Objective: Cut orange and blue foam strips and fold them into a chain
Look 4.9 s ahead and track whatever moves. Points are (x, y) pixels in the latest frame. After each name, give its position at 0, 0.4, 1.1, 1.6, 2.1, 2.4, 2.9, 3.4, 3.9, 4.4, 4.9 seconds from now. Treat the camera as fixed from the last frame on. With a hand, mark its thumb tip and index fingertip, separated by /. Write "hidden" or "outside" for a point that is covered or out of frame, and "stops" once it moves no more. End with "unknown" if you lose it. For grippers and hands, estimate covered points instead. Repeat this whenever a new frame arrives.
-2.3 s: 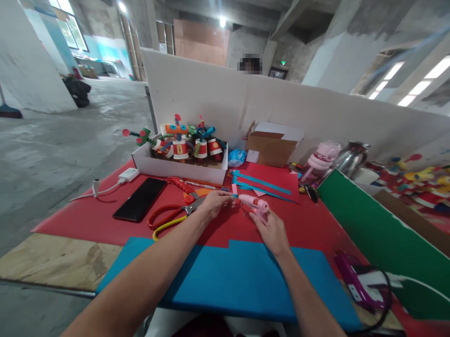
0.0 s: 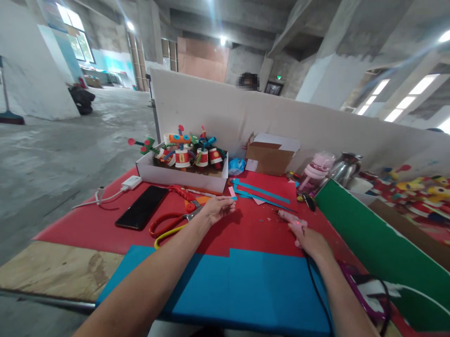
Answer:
pink and blue folded strip chain: (233, 196) (233, 196) (236, 201) (237, 202) (237, 202) (237, 202) (236, 203) (236, 205) (238, 209) (241, 211) (242, 210)
left hand: (236, 200)/(233, 200) (236, 200)/(232, 199) (239, 206)/(235, 204) (240, 205)/(235, 203) (239, 206)/(232, 203) (240, 207)/(235, 203) (240, 206)/(236, 203) (239, 207)/(234, 206) (234, 208)/(239, 208) stops
right hand: (291, 223)/(298, 234) (240, 201)/(241, 199) (236, 205)/(237, 204) (237, 205)/(238, 206) (237, 205)/(238, 204) (236, 205)/(237, 204) (235, 207)/(236, 206) (235, 208)/(236, 207) (237, 211)/(238, 208) (237, 210)/(239, 209) (243, 205)/(242, 210)

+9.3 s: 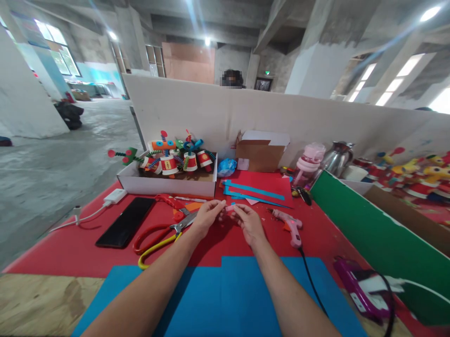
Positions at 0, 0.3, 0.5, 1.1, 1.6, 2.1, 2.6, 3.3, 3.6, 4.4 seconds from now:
left hand: (229, 201)/(226, 211) (232, 207)/(225, 210) (231, 208)/(225, 211) (234, 208)/(228, 215) (235, 210)/(229, 216) (234, 212)/(229, 219) (234, 209)/(228, 217) (230, 205)/(230, 202) stops

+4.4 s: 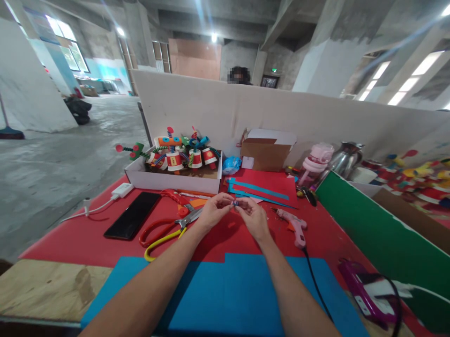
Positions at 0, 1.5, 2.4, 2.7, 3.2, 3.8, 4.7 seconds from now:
left hand: (235, 206)/(233, 202) (238, 204)/(231, 210) stops

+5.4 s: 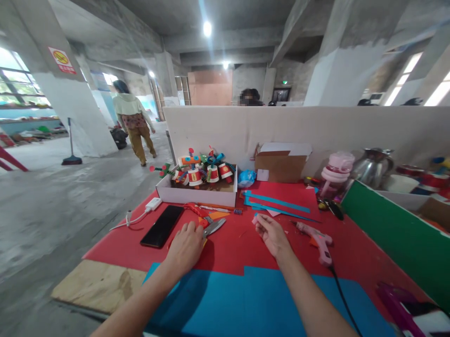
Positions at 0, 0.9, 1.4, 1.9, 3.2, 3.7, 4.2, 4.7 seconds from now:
pink and blue folded strip chain: (255, 220) (266, 215) (275, 213) (272, 209) stops
red and yellow handled scissors: (205, 233) (217, 216) (246, 216) (243, 223) (246, 224) (246, 223) (246, 224) (236, 209)
left hand: (202, 237)/(201, 236) (221, 233)/(218, 219) (239, 226)/(245, 214) (239, 229)/(243, 221) (239, 232)/(245, 223) (238, 233)/(245, 225) (241, 232)/(245, 230) (228, 222)/(237, 208)
right hand: (256, 215)/(257, 216) (267, 210)/(269, 212) (276, 207)/(279, 209) (274, 208)/(275, 209) (265, 212)/(266, 210) (265, 212)/(266, 210) (265, 212)/(267, 210) (271, 209)/(273, 207)

